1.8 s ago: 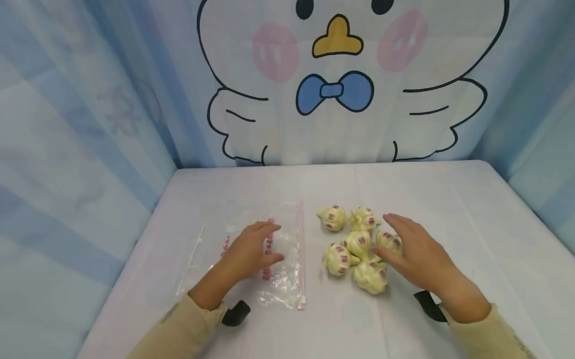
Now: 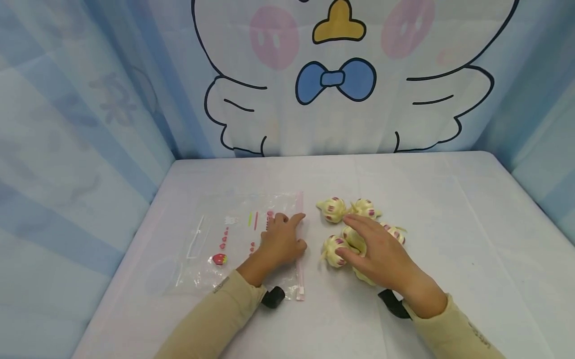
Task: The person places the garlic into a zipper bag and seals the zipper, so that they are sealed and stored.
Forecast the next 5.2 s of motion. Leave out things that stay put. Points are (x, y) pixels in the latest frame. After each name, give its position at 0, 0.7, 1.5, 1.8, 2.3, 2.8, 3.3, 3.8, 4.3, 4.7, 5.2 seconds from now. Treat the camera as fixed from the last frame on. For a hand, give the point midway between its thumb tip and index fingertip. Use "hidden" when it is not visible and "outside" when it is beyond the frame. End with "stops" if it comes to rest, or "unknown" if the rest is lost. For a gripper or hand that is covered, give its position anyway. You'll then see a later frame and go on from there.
clear zipper bag with pink seal: (243, 246) (240, 244) (244, 242) (250, 240) (255, 235) (257, 226) (263, 223) (263, 219) (266, 216) (266, 216) (265, 221)
left hand: (304, 228) (292, 227) (295, 230) (296, 231) (292, 226) (286, 214) (273, 205) (271, 208) (265, 207) (264, 209) (282, 220)

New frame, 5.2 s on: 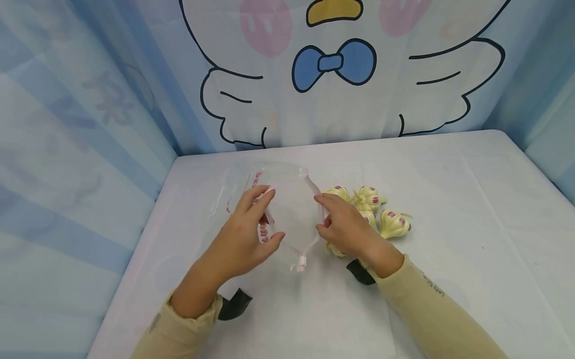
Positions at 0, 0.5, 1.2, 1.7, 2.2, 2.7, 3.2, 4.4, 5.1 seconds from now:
purple-spotted garlic bulb: (336, 247) (336, 247) (338, 243) (334, 244) (334, 240) (323, 226) (306, 220) (293, 217) (275, 231)
right hand: (317, 211) (320, 209) (338, 238) (336, 239) (336, 237) (328, 225) (311, 218) (298, 216) (300, 215)

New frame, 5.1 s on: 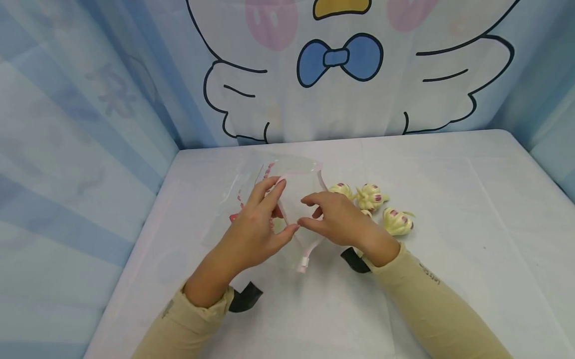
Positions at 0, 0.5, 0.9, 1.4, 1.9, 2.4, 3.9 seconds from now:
purple-spotted garlic bulb: (364, 219) (364, 219) (364, 219) (364, 219) (364, 219) (352, 224) (340, 210)
right hand: (303, 212) (304, 215) (320, 211) (350, 210) (361, 213) (355, 218) (350, 208)

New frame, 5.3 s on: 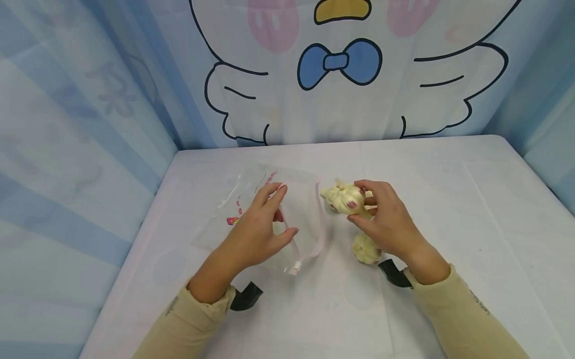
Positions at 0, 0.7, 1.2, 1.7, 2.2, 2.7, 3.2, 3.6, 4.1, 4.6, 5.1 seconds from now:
clear zipper bag with pink seal: (263, 215) (263, 215) (263, 215) (263, 214) (264, 214) (266, 214) (270, 213) (274, 212) stops
purple-spotted garlic bulb: (348, 199) (336, 201) (335, 201) (330, 204) (316, 222) (304, 224) (301, 224) (300, 221) (296, 224) (289, 232) (289, 230)
left hand: (293, 209) (293, 209) (293, 208) (292, 207) (292, 207) (294, 208) (296, 209) (301, 212) stops
right hand: (353, 202) (349, 208) (350, 210) (346, 214) (334, 226) (322, 229) (319, 229) (317, 226) (312, 225) (302, 228) (300, 230)

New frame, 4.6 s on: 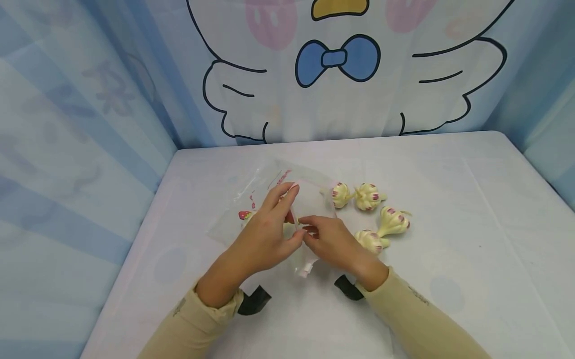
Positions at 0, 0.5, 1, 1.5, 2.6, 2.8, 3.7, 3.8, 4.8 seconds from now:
purple-spotted garlic bulb: (369, 243) (369, 243) (369, 243) (369, 243) (369, 243) (362, 244) (357, 245) (357, 243) (345, 250)
right hand: (301, 226) (300, 227) (297, 228) (302, 222) (367, 237) (366, 241) (360, 241) (360, 238) (355, 235)

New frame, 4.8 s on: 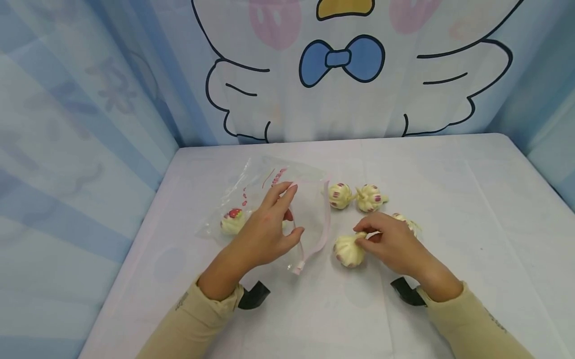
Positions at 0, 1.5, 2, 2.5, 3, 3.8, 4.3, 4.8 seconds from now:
purple-spotted garlic bulb: (349, 250) (312, 234) (302, 232) (296, 233) hidden hidden hidden hidden
right hand: (357, 236) (330, 232) (318, 231) (307, 233) (303, 233) (304, 231) (304, 228) (331, 227)

